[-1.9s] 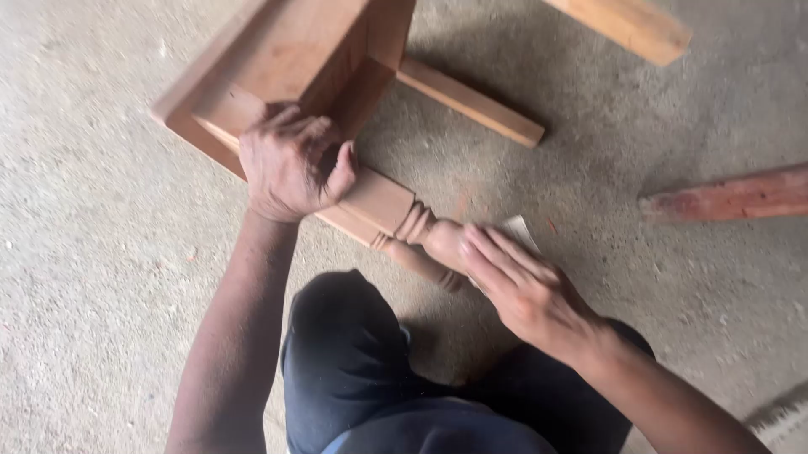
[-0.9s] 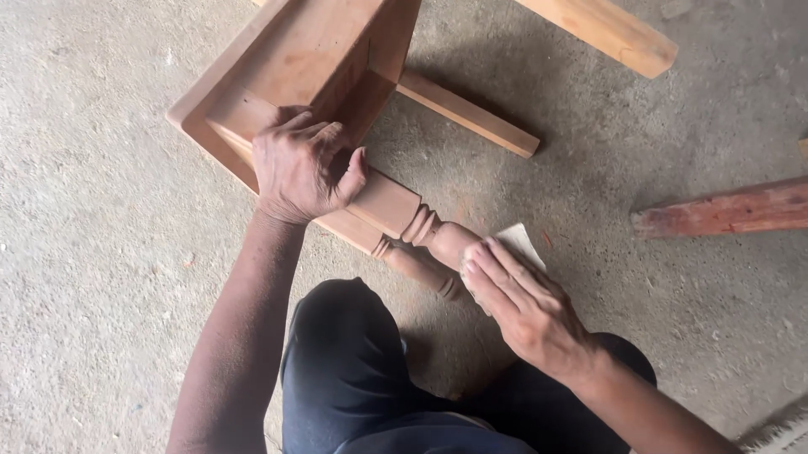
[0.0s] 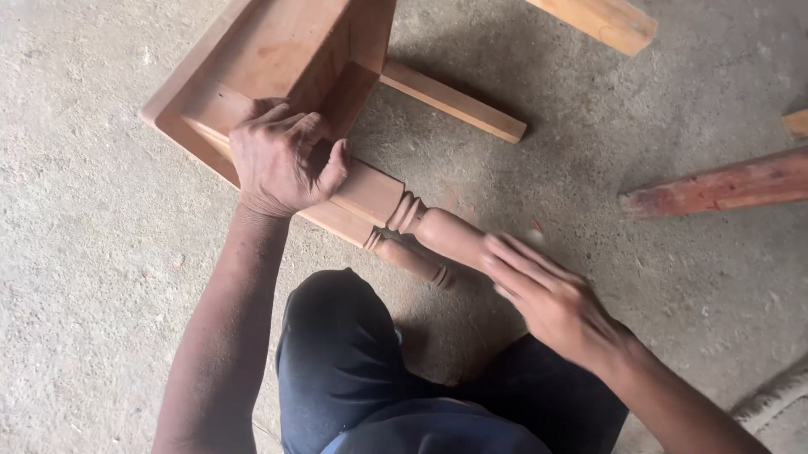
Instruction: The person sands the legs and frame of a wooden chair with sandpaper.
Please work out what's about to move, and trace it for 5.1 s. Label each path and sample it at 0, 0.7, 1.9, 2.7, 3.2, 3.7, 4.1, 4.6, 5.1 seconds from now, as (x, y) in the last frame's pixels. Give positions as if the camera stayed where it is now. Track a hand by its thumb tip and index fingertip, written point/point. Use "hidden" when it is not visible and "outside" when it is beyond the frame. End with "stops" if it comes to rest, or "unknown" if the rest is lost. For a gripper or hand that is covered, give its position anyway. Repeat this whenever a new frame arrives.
wooden chair: (316, 86) (317, 85) (244, 144) (243, 143) (243, 133) (245, 137) (245, 132) (243, 143) (245, 132)
piece of sandpaper: (520, 262) (494, 242) (447, 271) (425, 252) (447, 268) (427, 255) (430, 256) (426, 256) (432, 250)
left hand: (342, 145)/(318, 143) (342, 139)/(326, 128) (348, 149)/(326, 146) (355, 150)/(330, 139) (352, 149)/(330, 141) (352, 150)/(333, 139) (350, 147)/(332, 138) (360, 152)/(328, 146) (359, 150)/(331, 142)
right hand: (506, 287)/(492, 255) (470, 278)/(447, 254) (446, 247)/(464, 251) (422, 232)/(442, 233) (447, 248)/(469, 252) (427, 229)/(447, 230) (433, 240)/(453, 244) (423, 240)/(428, 241) (427, 236)/(449, 235)

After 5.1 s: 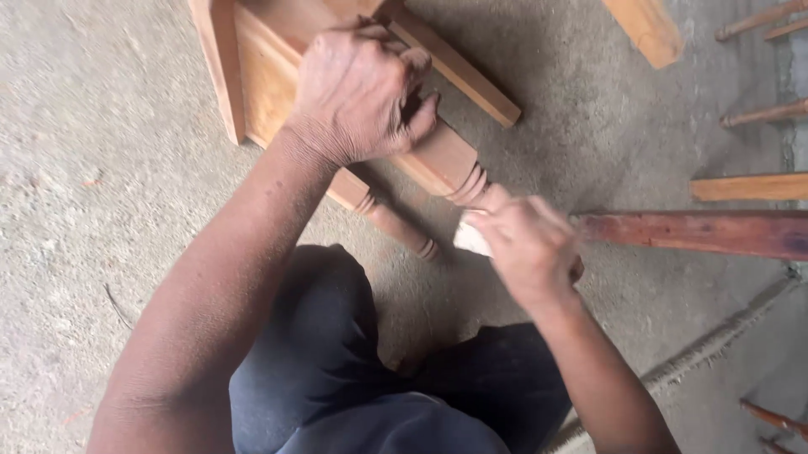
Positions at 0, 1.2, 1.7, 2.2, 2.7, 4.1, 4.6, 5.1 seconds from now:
wooden chair: (298, 35) (294, 43) (291, 53) (292, 54) (301, 52) (299, 45) (316, 22) (316, 21)
piece of sandpaper: (472, 235) (472, 275) (440, 234) (478, 277) (450, 249) (511, 288) (470, 242) (502, 278)
left hand: (430, 104)/(400, 83) (419, 103)/(375, 106) (423, 103)/(381, 103) (420, 115)/(390, 112) (429, 109)/(389, 106) (435, 113)/(383, 108) (432, 106)/(374, 114) (432, 109)/(372, 117)
right hand: (468, 218)/(497, 223) (447, 250)/(470, 247) (427, 228)/(445, 226) (456, 255)/(482, 248) (432, 220)/(451, 216) (487, 267)/(522, 268) (448, 216)/(478, 221) (471, 249)/(493, 248)

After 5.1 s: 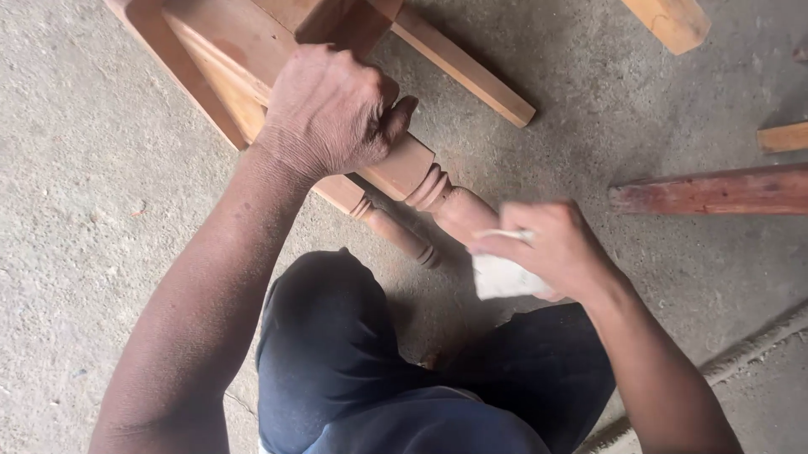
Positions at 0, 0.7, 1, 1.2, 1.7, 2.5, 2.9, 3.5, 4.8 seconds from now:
wooden chair: (278, 35) (280, 38) (263, 78) (259, 81) (263, 92) (272, 75) (264, 72) (274, 61) (257, 61)
piece of sandpaper: (505, 270) (474, 260) (540, 315) (491, 266) (515, 289) (478, 248) (498, 269) (509, 271) (548, 297)
left hand: (410, 104)/(350, 120) (406, 101)/(345, 121) (406, 103)/(356, 115) (404, 101)/(357, 111) (402, 104)/(367, 115) (401, 101)/(360, 112) (402, 103)/(363, 108) (408, 103)/(357, 114) (394, 103)/(353, 117)
right hand: (470, 242)/(494, 239) (449, 237)/(479, 232) (516, 286)/(534, 279) (482, 268)/(500, 256) (495, 272)/(512, 264) (471, 251)/(492, 244) (483, 260)/(507, 252) (484, 246)/(515, 247) (522, 270)/(544, 275)

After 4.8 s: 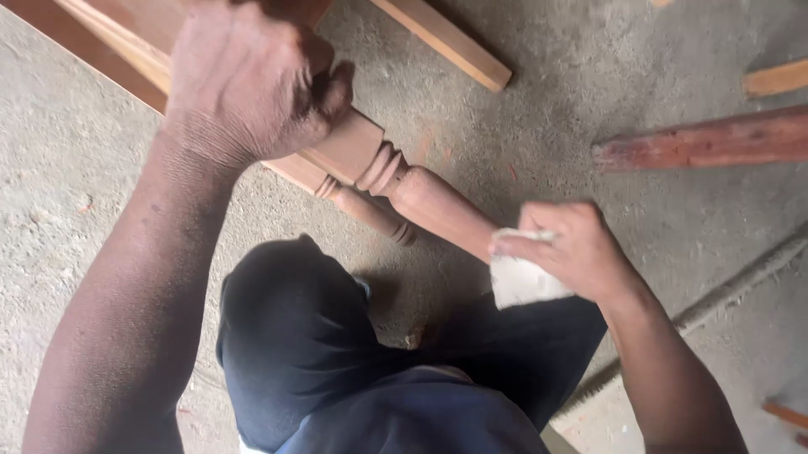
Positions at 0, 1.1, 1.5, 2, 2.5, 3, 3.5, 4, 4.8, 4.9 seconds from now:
wooden chair: (164, 28) (154, 3) (154, 1) (148, 17) (149, 7) outside outside outside outside outside
piece of sandpaper: (524, 274) (442, 246) (464, 257) (500, 285) (445, 249) (429, 236) (464, 257) (467, 270) (366, 175) (394, 208)
left hand: (339, 70)/(295, 89) (323, 73)/(292, 78) (308, 63)/(290, 77) (317, 69)/(295, 76) (318, 70)/(298, 73) (313, 68)/(298, 78) (310, 57)/(293, 65) (309, 58)/(272, 88) (311, 65)/(290, 77) (317, 65)/(285, 78)
right hand: (496, 247)/(519, 250) (418, 218)/(453, 213) (433, 226)/(459, 224) (464, 262)/(500, 257) (417, 228)/(449, 222) (402, 206)/(435, 212) (434, 227)/(464, 226) (441, 238)/(461, 242) (420, 209)/(374, 188) (440, 222)/(398, 205)

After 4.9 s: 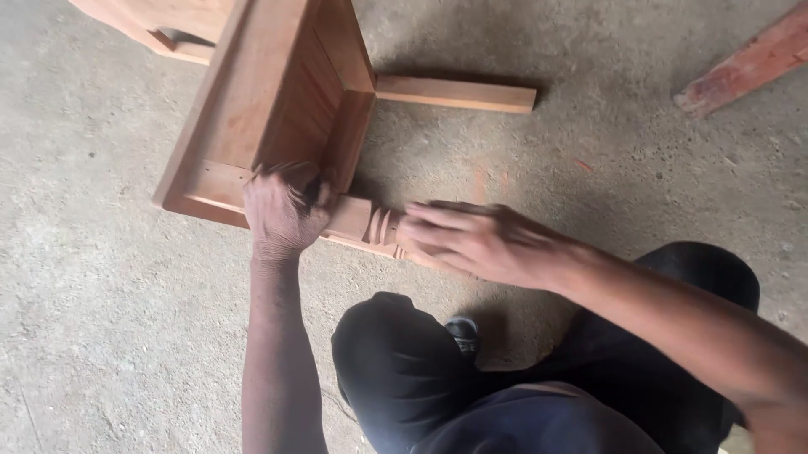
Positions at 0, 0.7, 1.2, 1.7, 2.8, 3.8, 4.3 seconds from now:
piece of sandpaper: (417, 242) (468, 253) (460, 263) (523, 230) (417, 205) (463, 265) (520, 279)
right hand: (463, 239)/(415, 239) (487, 280)/(460, 252) (473, 270)/(448, 236) (535, 236)/(512, 221) (418, 212)/(418, 220) (481, 265)/(446, 240) (541, 295)/(516, 277)

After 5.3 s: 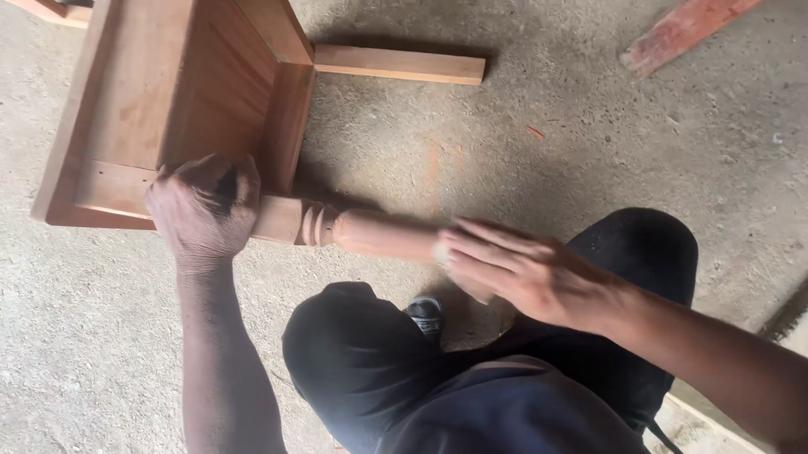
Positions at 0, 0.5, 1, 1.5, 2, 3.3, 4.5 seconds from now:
wooden chair: (212, 93) (175, 110) (153, 124) (168, 117) (159, 126) (158, 104) (159, 103)
piece of sandpaper: (457, 265) (407, 278) (403, 234) (261, 218) (250, 215) (246, 199) (225, 183)
left hand: (240, 158)/(230, 197) (219, 160)/(215, 189) outside (66, 213)/(130, 195) (62, 228)/(123, 203) (107, 123)/(87, 185) (84, 110)/(74, 180)
right hand: (487, 271)/(447, 252) (425, 268)/(381, 259) (414, 254)/(391, 237) (270, 227)/(240, 231) (269, 244)/(233, 243) (261, 231)/(229, 236) (218, 236)/(191, 233)

